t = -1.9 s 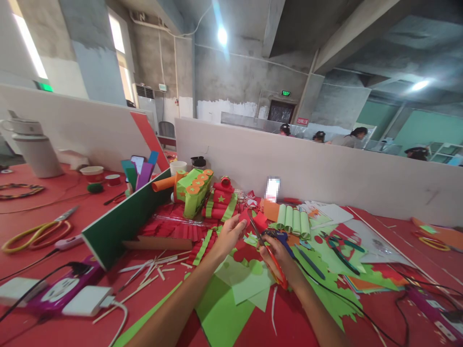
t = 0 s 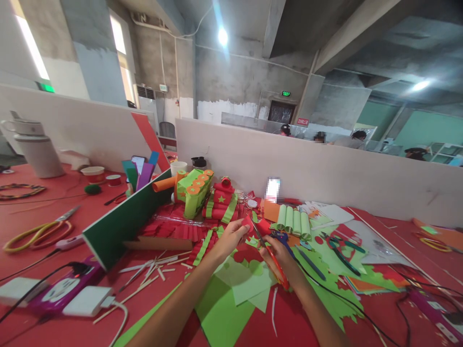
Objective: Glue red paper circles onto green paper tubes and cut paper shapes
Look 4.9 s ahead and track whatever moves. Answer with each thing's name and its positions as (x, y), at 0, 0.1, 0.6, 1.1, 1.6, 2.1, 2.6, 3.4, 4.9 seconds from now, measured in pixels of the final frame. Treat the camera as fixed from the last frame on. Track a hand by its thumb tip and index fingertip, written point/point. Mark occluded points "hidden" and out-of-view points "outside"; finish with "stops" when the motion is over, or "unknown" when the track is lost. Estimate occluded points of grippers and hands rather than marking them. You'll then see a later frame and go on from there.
left hand: (253, 225)/(247, 233) (253, 225)/(247, 233) (243, 216)/(239, 226) (251, 221)/(246, 230) (251, 224)/(246, 233) (251, 226)/(245, 234) (252, 225)/(245, 233) (261, 232)/(258, 239) (251, 223)/(250, 236)

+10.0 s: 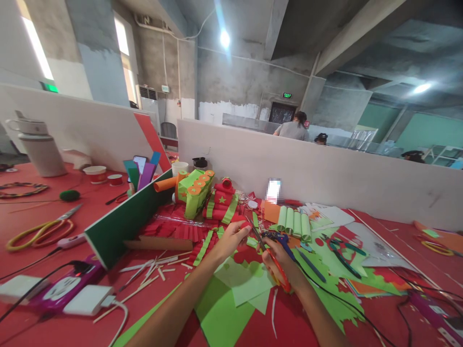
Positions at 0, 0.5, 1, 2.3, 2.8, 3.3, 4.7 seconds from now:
scissors with red and yellow handles: (269, 254) (269, 254) (270, 254) (281, 243) (307, 268) (336, 264) (338, 272)
small red paper piece: (242, 224) (243, 228) (244, 229) (234, 224) (231, 238) hidden hidden
red paper sheet with cut-outs: (247, 255) (247, 255) (247, 255) (247, 255) (247, 255) (251, 253) (254, 242)
left hand: (253, 227)/(246, 237) (253, 229)/(246, 239) (255, 230)/(246, 240) (242, 224)/(237, 227) (236, 245)/(233, 244) (233, 253)/(233, 252) (249, 226)/(243, 239)
right hand: (262, 252)/(256, 250) (262, 253)/(256, 250) (261, 252)/(259, 255) (268, 244)/(270, 235) (306, 278)/(296, 264) (341, 275)/(329, 262) (253, 236)/(253, 227)

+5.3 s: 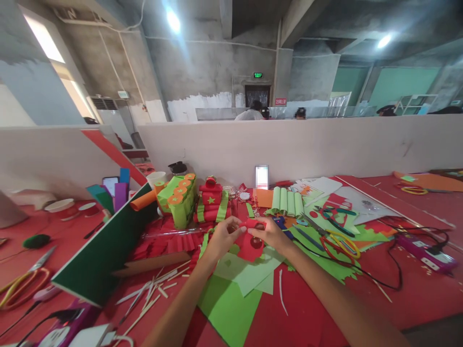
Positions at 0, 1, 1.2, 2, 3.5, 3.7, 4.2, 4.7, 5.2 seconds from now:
red paper sheet with cut-outs: (251, 241) (252, 241) (257, 228) (276, 214) (247, 277) (271, 230) (287, 210) (274, 219) (256, 252)
left hand: (249, 228)/(243, 228) (248, 229)/(243, 233) (242, 226)/(242, 227) (242, 242)/(242, 237) (230, 232)/(232, 228) (228, 233)/(232, 230) (224, 233)/(228, 232) (227, 236)/(228, 228) (225, 230)/(227, 229)
right hand: (248, 230)/(248, 230) (251, 228)/(250, 224) (261, 216)/(261, 212) (276, 206)/(275, 203) (242, 267)/(240, 261) (269, 220)/(267, 218) (285, 201)/(285, 202) (272, 211)/(272, 210) (252, 242)/(251, 239)

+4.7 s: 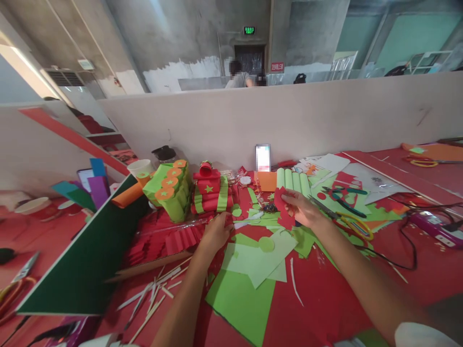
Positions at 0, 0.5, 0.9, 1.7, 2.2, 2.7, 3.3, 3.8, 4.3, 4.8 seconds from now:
red paper sheet with cut-outs: (284, 208) (265, 245) (266, 249) stops
left hand: (230, 225)/(231, 217) (228, 220)/(230, 220) (231, 212)/(231, 216) (253, 221)/(248, 226) (252, 219)/(247, 225) (250, 217)/(248, 225) (253, 222)/(248, 221) (253, 221)/(248, 225) (225, 217)/(227, 209) (228, 230)/(237, 226)
right hand: (280, 199)/(280, 197) (260, 233)/(258, 230) (260, 234)/(259, 231) (252, 226)/(253, 229) (253, 222)/(254, 228) (256, 221)/(255, 222) (255, 220)/(253, 218) (254, 222)/(255, 221) (258, 217)/(257, 216) (260, 217)/(257, 218)

